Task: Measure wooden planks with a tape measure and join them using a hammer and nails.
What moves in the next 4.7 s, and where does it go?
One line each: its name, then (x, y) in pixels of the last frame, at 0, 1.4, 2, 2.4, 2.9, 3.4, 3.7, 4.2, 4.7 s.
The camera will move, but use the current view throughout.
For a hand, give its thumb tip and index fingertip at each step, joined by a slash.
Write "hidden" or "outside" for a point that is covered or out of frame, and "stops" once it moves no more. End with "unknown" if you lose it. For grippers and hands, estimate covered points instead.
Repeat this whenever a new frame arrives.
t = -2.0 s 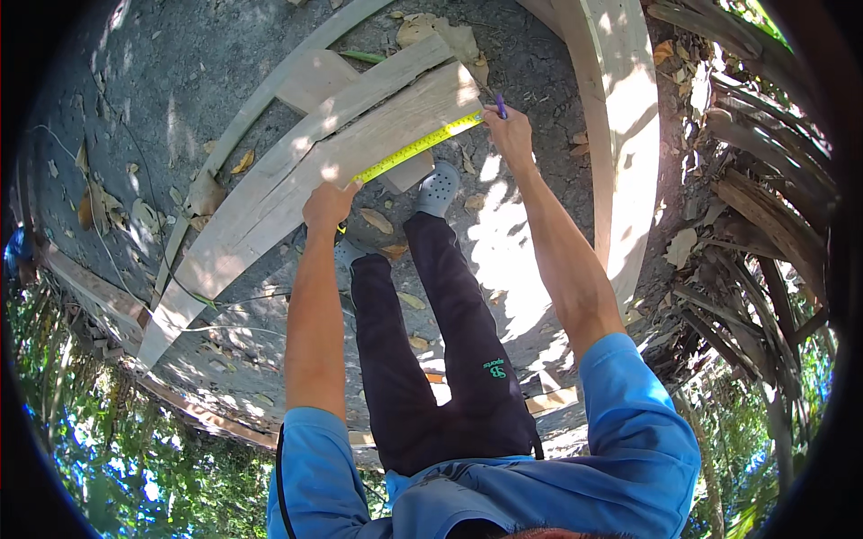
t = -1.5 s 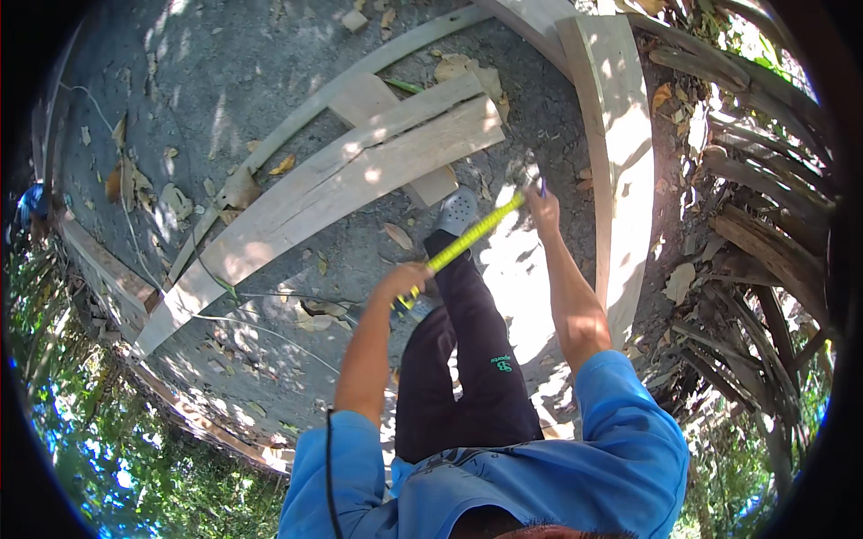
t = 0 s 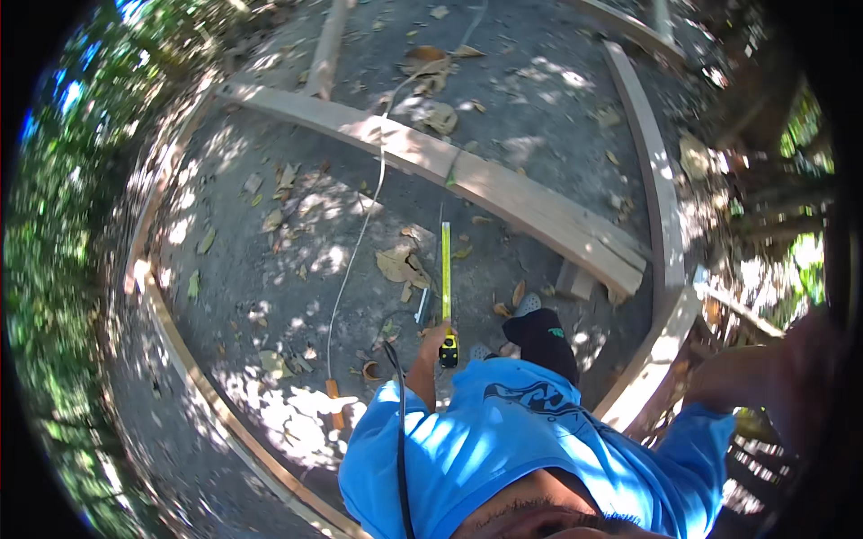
yellow and black tape measure: (449, 349) (571, 183) (464, 149) (482, 149) (514, 154) (493, 146) (437, 141) (342, 127) (308, 102)
left hand: (447, 317)/(452, 329) (401, 137)/(406, 137) (366, 126)/(373, 127) (348, 117)/(351, 118) (393, 121)/(396, 120) (372, 111)/(376, 112) (341, 107)/(346, 109) (293, 102)/(298, 102) (270, 96)/(272, 97)

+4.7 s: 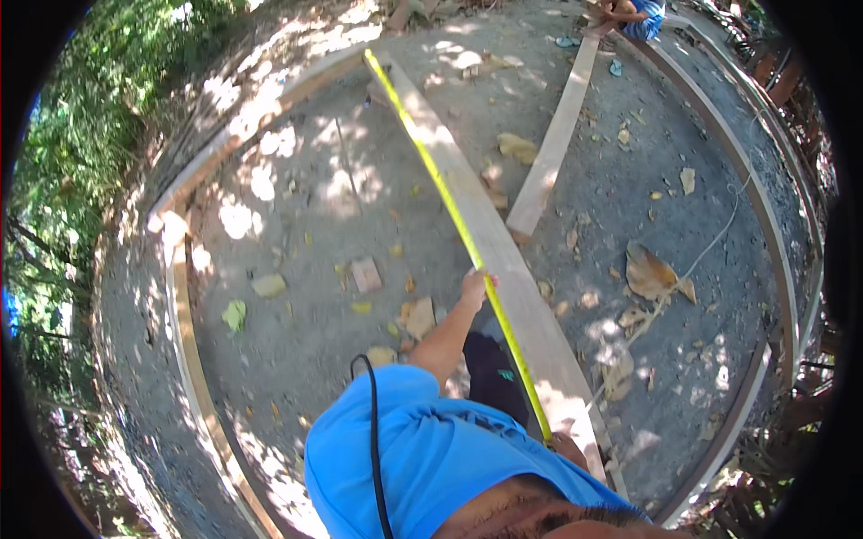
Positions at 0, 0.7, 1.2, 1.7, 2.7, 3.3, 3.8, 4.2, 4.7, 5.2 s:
yellow and black tape measure: (553, 443) (564, 304) (467, 132) (431, 99) (437, 111) (428, 113) stops
left hand: (486, 272)/(489, 273) (455, 161)/(458, 165) (363, 103)/(368, 105) (343, 81)/(347, 82) (395, 90)/(390, 95) (393, 91)/(383, 95) (408, 94)/(401, 87) stops
right hand: (548, 442)/(547, 436) (558, 317)/(558, 315) (497, 194)/(506, 196) (453, 149)/(463, 152) (437, 107)/(439, 110) (426, 110)/(428, 114) stops

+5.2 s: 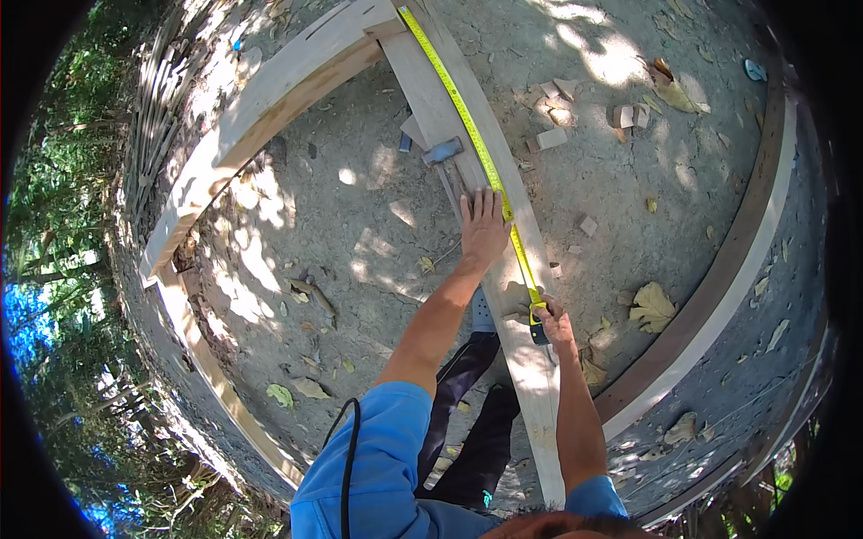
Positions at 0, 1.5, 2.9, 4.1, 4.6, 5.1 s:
yellow and black tape measure: (539, 322) (576, 465) (544, 440) (560, 520) (555, 511) (550, 511)
left hand: (511, 222)/(498, 191) (475, 204)/(470, 166) (552, 414)/(550, 407) (557, 419)/(545, 415) (562, 502)/(555, 497) (566, 491)/(555, 489)
right hand: (537, 307)/(540, 297) (557, 449)/(559, 457) (556, 443)/(556, 439) (563, 505)/(560, 509) (563, 503)/(561, 506) (562, 518)/(562, 514)

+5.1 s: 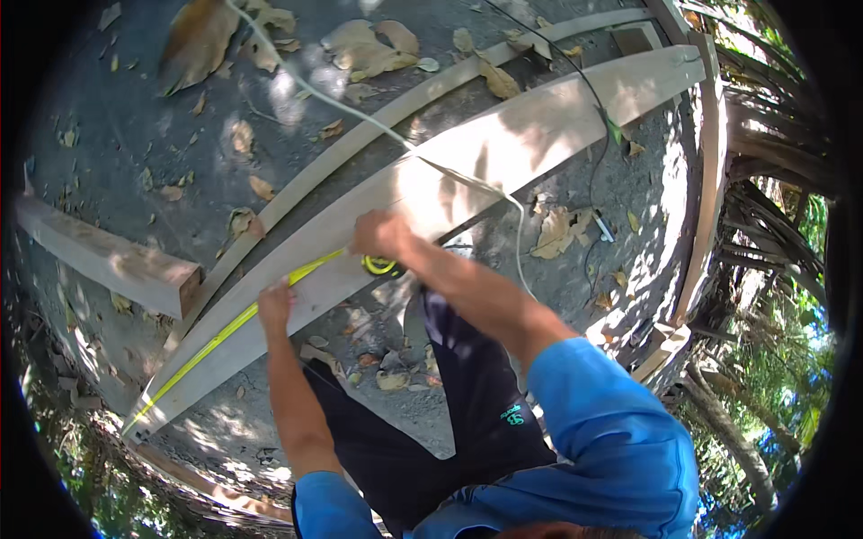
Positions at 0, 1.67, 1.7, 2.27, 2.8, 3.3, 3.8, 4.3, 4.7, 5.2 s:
yellow and black tape measure: (380, 259) (584, 127) (582, 129) (611, 142) (699, 85) (695, 87) stops
left hand: (283, 278)/(289, 297) (536, 148)/(519, 157) (541, 141)/(528, 153) (548, 130)/(545, 150) (541, 138)/(540, 157) (546, 133)/(545, 153) (544, 135)/(541, 156) (547, 133)/(546, 154) (551, 132)/(551, 151) (571, 119)/(567, 138)
right hand: (362, 246)/(372, 233) (572, 116)/(578, 113) (572, 117)/(577, 114) (610, 116)/(611, 119) (683, 78)/(687, 81) (684, 78)/(687, 80) (675, 73)/(680, 77) (675, 78)/(681, 83) (674, 76)/(680, 79) (672, 77)/(677, 78)

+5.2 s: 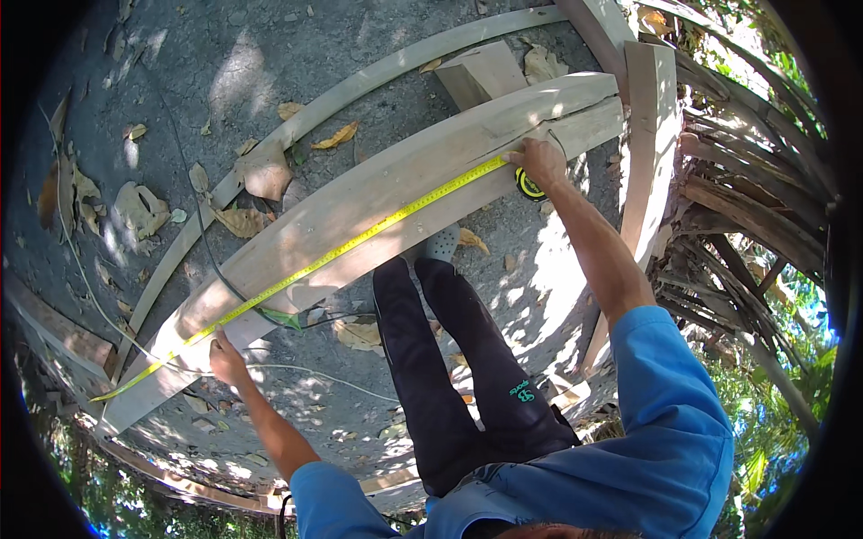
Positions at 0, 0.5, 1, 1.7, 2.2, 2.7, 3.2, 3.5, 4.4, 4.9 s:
yellow and black tape measure: (530, 181) (523, 182) (546, 174) (609, 135) (602, 131) (620, 145) (655, 156) (693, 249) (699, 347) (581, 444)
left hand: (226, 325)/(233, 337) (491, 165)/(475, 177) (472, 170)/(459, 186) (468, 169)/(461, 189) (469, 165)/(459, 189) (469, 166)/(462, 186) (482, 162)/(472, 177) (456, 216)/(470, 202) (379, 398)/(394, 387) (300, 440)/(309, 438)
right hand: (508, 157)/(527, 152) (500, 158)/(519, 155) (536, 151)/(544, 148) (599, 113)/(604, 113) (593, 107)/(600, 108) (599, 140)/(602, 125) (629, 152)/(629, 146) (672, 238)/(666, 233) (713, 334)/(695, 312) (643, 457)/(621, 425)

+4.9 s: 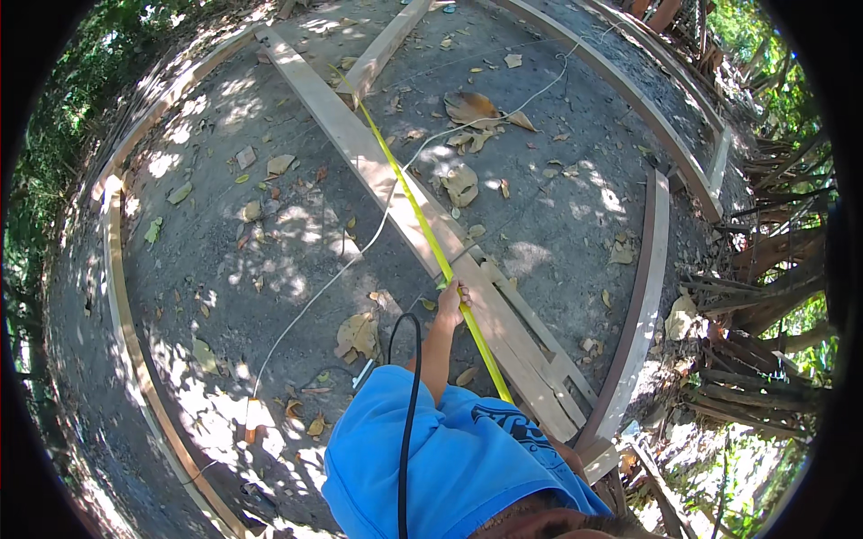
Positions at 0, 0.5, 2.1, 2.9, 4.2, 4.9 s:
yellow and black tape measure: (514, 408) (505, 404) (488, 387) (487, 309) (476, 308) hidden
left hand: (454, 277)/(461, 283) (448, 264)/(455, 270) (428, 270)/(428, 278) (417, 411)/(416, 419) (385, 485)/(392, 487) (250, 416)/(257, 417)
right hand: (530, 446)/(525, 429) (515, 445)/(511, 427) (472, 388)/(478, 367) (474, 316)/(488, 303) (479, 384)/(482, 385) (244, 293)/(253, 295)

